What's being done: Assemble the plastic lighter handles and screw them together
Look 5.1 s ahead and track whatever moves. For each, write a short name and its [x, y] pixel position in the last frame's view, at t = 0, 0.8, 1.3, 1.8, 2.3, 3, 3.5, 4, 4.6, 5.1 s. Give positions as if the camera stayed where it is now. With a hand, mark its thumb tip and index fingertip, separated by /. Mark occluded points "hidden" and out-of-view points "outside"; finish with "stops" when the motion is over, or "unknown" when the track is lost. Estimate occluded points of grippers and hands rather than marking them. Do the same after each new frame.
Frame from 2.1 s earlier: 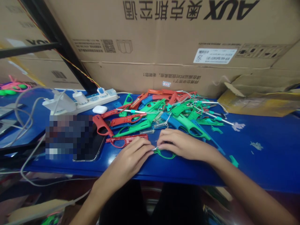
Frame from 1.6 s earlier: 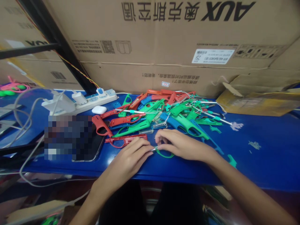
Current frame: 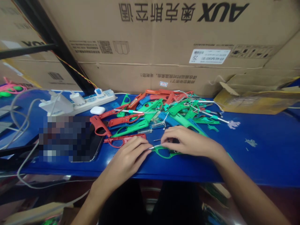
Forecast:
green lighter handle half with metal tube: [165, 152] [171, 154] [172, 154] [171, 154] [172, 154] [172, 154] [175, 153] [173, 154] stops
left hand: [149, 152]/[154, 148] [154, 152]/[157, 149] [154, 151]/[159, 150] [155, 151]/[161, 147] [156, 152]/[162, 148] [156, 155]/[167, 149] stops
right hand: [163, 146]/[162, 148] [175, 152]/[170, 150] [174, 149]/[171, 152] [176, 148]/[174, 150] [176, 149]/[174, 149] [178, 148]/[175, 147] [182, 153]/[182, 152] [179, 159]/[177, 152] [178, 158]/[174, 151] [172, 159]/[171, 152]

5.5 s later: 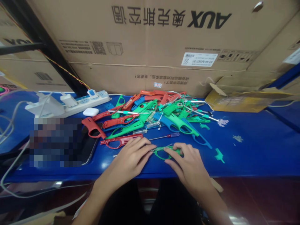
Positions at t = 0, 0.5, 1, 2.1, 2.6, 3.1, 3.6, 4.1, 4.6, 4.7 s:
small teal plastic trigger: [219, 156] [219, 156] [219, 156] [224, 157] [161, 163] [152, 152] stops
small screwdriver with purple handle: [167, 136] [167, 136] [167, 136] [167, 136] [167, 136] [167, 136] [166, 137] [161, 137] [164, 141] [164, 142]
left hand: [151, 154]/[157, 148] [151, 154]/[158, 149] [151, 153]/[158, 149] [150, 152]/[154, 142] [155, 166]/[163, 158] [154, 156]/[155, 153] [155, 155]/[155, 153] [153, 155]/[155, 147] [151, 152]/[154, 150] [151, 153]/[153, 151]
right hand: [166, 159]/[164, 150] [171, 152]/[167, 142] [167, 146]/[169, 150] [218, 158]/[214, 156] [161, 157]/[160, 166] [176, 148]/[173, 150] [172, 143]/[173, 150] [162, 138]/[161, 140] [165, 142]/[165, 143] [166, 143]/[164, 143]

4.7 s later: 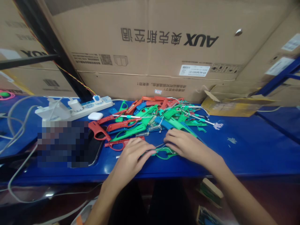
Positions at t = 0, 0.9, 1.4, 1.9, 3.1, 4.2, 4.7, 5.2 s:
green lighter handle half with metal tube: [167, 153] [172, 152] [170, 152] [171, 151] stops
small teal plastic trigger: [157, 151] [165, 154] [163, 153] [164, 152] [167, 151] stops
small screwdriver with purple handle: [165, 144] [170, 140] stops
left hand: [154, 153]/[156, 151] [161, 152]/[161, 153] [160, 151]/[158, 154] [160, 150]/[158, 154] [167, 152]/[159, 150] [167, 151]/[160, 150] [162, 147]/[159, 149] [163, 149]/[164, 151]
right hand: [167, 144]/[165, 145] [175, 158]/[173, 156] [177, 158]/[172, 158] [177, 158]/[172, 156] [180, 155]/[172, 156] stops

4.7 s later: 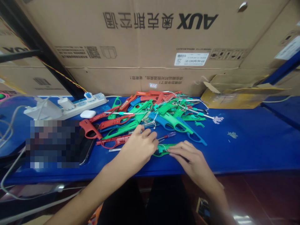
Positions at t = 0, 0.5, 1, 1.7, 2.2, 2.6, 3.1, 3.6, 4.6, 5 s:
clear lighter fuel tank: hidden hidden hidden hidden hidden hidden hidden [151, 116] [147, 114] [144, 109]
left hand: [156, 145]/[152, 146] [156, 147]/[158, 149] [157, 159]/[162, 151] [153, 154]/[150, 141] [143, 146]/[147, 142] [146, 147]/[148, 147] [145, 147]/[148, 148] [147, 146]/[147, 140] [147, 119]/[146, 118] [145, 110]/[145, 109]
right hand: [172, 154]/[166, 154] [171, 153]/[167, 153] [173, 153]/[162, 148] [169, 158]/[160, 148] [164, 166]/[159, 150] [164, 166]/[159, 149] [193, 145]/[192, 136] [227, 81]/[226, 77] [219, 110]/[231, 112] [221, 112]/[226, 112]

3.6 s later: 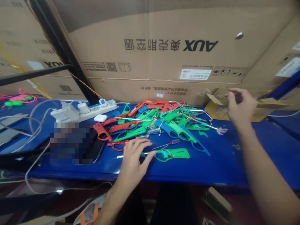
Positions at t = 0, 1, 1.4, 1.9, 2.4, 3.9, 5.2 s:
clear lighter fuel tank: [157, 123] [153, 121] [151, 116] [154, 112] [156, 113] [158, 115] [160, 114]
tiny pale pink plastic lever: hidden [224, 129] [223, 127] [164, 109] [162, 112] [164, 115] [161, 113]
left hand: [152, 151]/[152, 145] [153, 125]/[152, 125] [152, 117]/[152, 116] [158, 115]/[157, 110] [160, 118]/[159, 116] [160, 117]/[159, 116] [159, 114]/[159, 114]
right hand: [228, 95]/[227, 91] [222, 121]/[234, 123] [224, 123]/[229, 123] [165, 107]/[167, 109] [165, 113]/[166, 111] [165, 115]/[167, 114] [166, 112]/[166, 109]

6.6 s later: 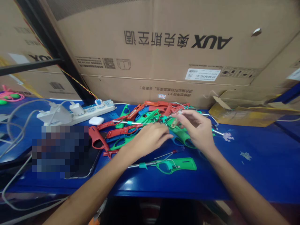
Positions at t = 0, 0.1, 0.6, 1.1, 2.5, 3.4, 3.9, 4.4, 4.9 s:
clear lighter fuel tank: [176, 122] [178, 122] [191, 164] [182, 165] [181, 169] stops
tiny pale pink plastic lever: [179, 112] [180, 113] [187, 162] [175, 161] [174, 168] stops
left hand: [174, 137]/[170, 137] [174, 149]/[167, 149] [167, 154]/[168, 160] [164, 164]/[164, 166] [168, 168]/[171, 171] stops
right hand: [177, 116]/[176, 116] [178, 115]/[178, 117] [188, 166]/[185, 163] [177, 167]/[173, 163] [176, 173]/[171, 167] [176, 172]/[169, 166] stops

